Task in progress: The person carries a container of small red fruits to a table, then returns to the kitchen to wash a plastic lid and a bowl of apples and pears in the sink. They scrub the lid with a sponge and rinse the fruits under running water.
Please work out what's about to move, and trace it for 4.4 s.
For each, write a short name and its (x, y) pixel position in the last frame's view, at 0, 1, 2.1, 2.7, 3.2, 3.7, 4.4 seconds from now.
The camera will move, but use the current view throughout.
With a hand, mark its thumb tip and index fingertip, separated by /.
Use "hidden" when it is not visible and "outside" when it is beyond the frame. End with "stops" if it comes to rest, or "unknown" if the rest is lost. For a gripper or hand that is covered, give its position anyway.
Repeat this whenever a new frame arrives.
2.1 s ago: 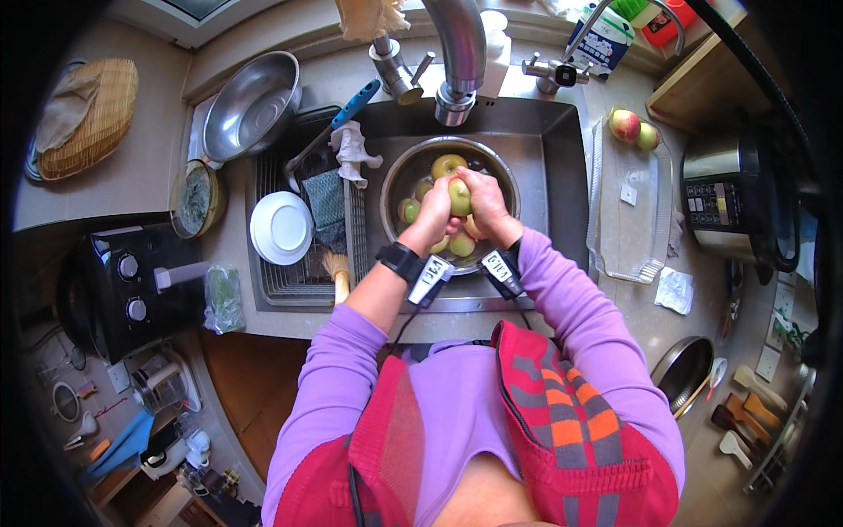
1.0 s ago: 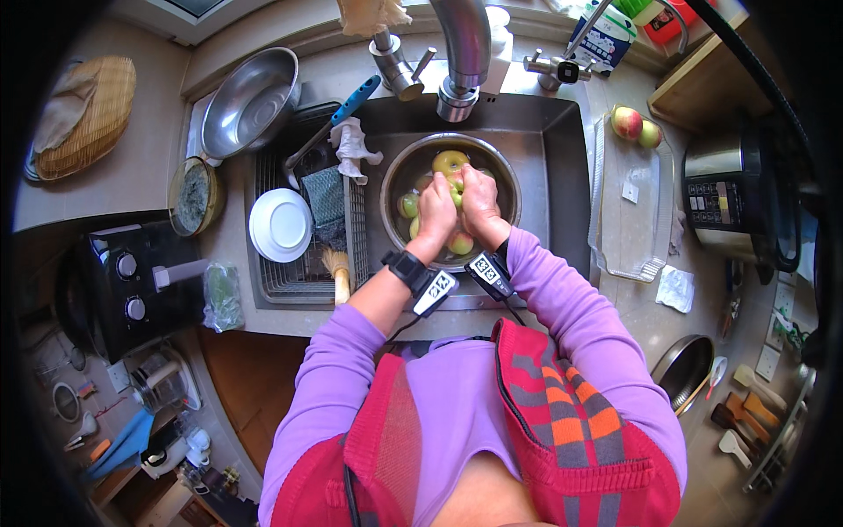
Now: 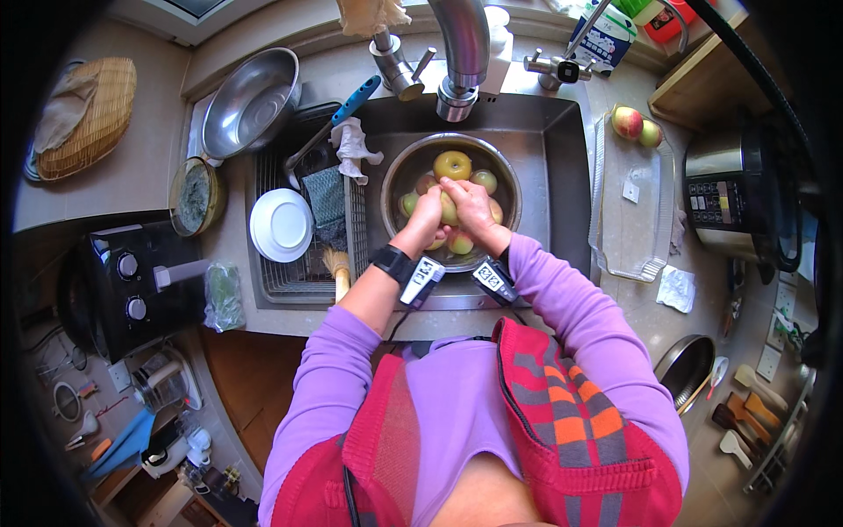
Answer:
red nectarine with a yellow patch: hidden (476, 189) (458, 201) (458, 212) (461, 207) (466, 201) (452, 199)
left hand: (437, 182)/(453, 202) (426, 198)/(420, 171) (444, 173)/(462, 196) (446, 186)/(471, 216) (436, 179)/(466, 211) (460, 202)/(466, 200) (437, 176)/(449, 201)
right hand: (445, 178)/(441, 190) (475, 191)/(482, 182) (462, 174)/(450, 179) (458, 189)/(445, 185) (468, 176)/(457, 182) (461, 177)/(450, 188) (454, 167)/(443, 177)

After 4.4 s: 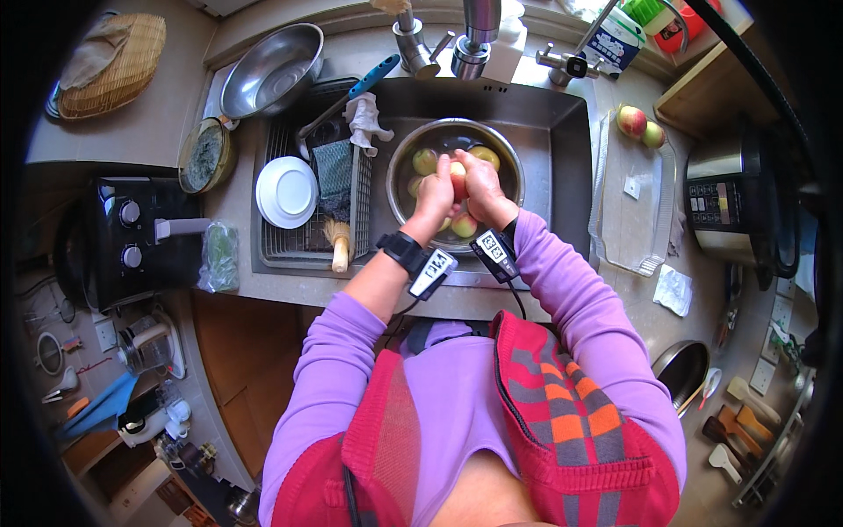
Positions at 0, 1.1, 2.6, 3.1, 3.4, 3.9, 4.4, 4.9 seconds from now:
red and green nectarine: hidden (454, 192) (465, 176) (467, 185) (466, 187) (471, 186) (459, 181) (452, 178)
left hand: (445, 155)/(454, 182) (443, 160)/(449, 170) (461, 169)/(472, 166) (459, 181)/(470, 175) (460, 177)/(472, 178) (460, 179)/(470, 175) (446, 155)/(463, 186) (437, 153)/(454, 177)
right hand: (462, 148)/(451, 158) (459, 198)/(456, 174) (472, 149)/(457, 157) (470, 158)/(459, 166) (466, 163)/(455, 172) (470, 161)/(459, 167) (464, 155)/(452, 168) (450, 158)/(450, 156)

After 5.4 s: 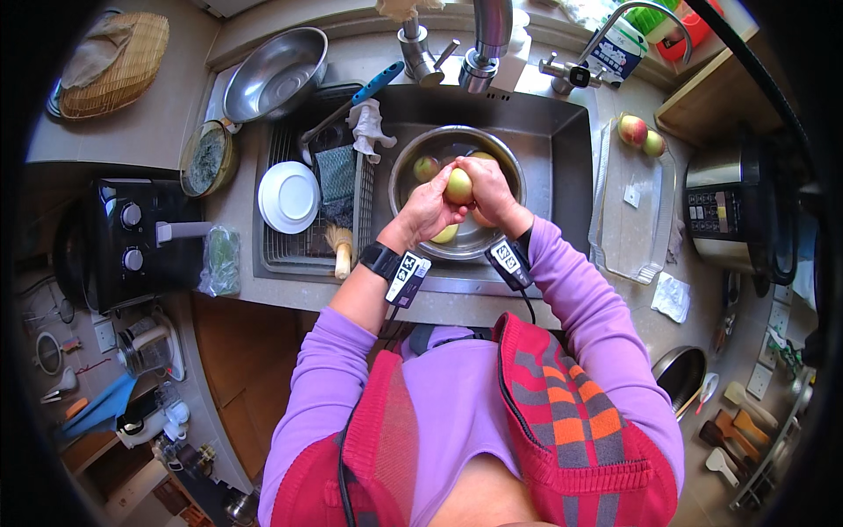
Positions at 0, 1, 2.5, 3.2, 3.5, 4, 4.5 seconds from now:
red and green nectarine: (458, 186) (441, 188) hidden hidden hidden hidden hidden
pale yellow apple: (443, 229) (443, 229) (462, 188) (462, 188) (459, 182) (453, 189) (452, 195)
left hand: (445, 167)/(467, 168) (445, 201)/(432, 210) (447, 153)/(461, 172) (455, 182)/(459, 166) (450, 169)/(453, 154) (435, 164)/(455, 171) (457, 202)/(453, 171)
right hand: (460, 160)/(450, 167) (470, 188)/(475, 194) (465, 158)/(456, 156) (471, 158)/(463, 163) (474, 155)/(463, 156) (457, 161)/(448, 163) (458, 165)/(454, 174)

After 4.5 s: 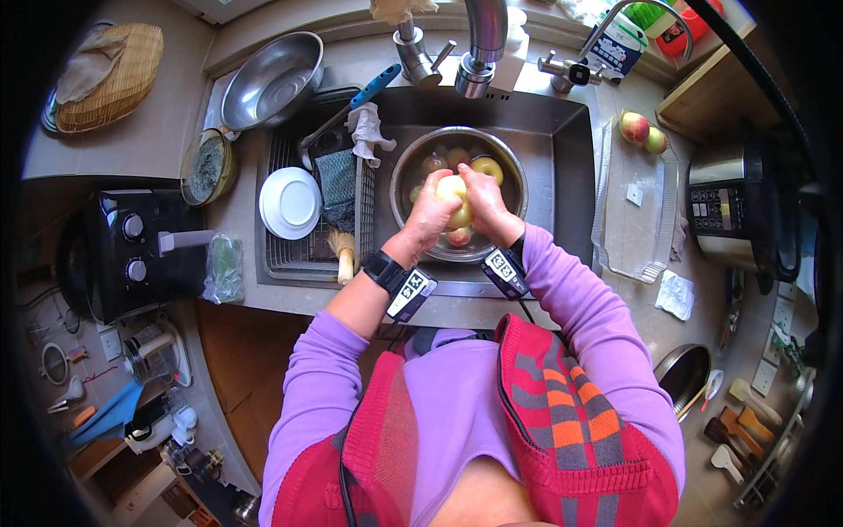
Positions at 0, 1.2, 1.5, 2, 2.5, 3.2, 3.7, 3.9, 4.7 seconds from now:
red nectarine with a yellow patch: hidden hidden hidden hidden (448, 187) (429, 206) (433, 197) (429, 187) (413, 148)
red and green nectarine: hidden (441, 188) (432, 186) (416, 184) (422, 178) (408, 183) (405, 175) (396, 167) (380, 137)
pale yellow apple: (453, 198) (430, 201) (423, 190) stops
left hand: (459, 205)/(453, 173) (436, 207)/(431, 187) (431, 205)/(424, 189) (419, 165)/(415, 171) (426, 170)/(419, 170) (385, 176)/(417, 177) (382, 167)/(423, 171) (369, 161)/(416, 165) (348, 140)/(400, 128)
right hand: (459, 167)/(455, 176) (447, 197)/(449, 175) (450, 200)/(443, 176) (461, 206)/(450, 191) (449, 203)/(450, 177) (430, 187)/(440, 163) (451, 199)/(451, 177) (458, 210)/(449, 183) (486, 137)/(471, 135)

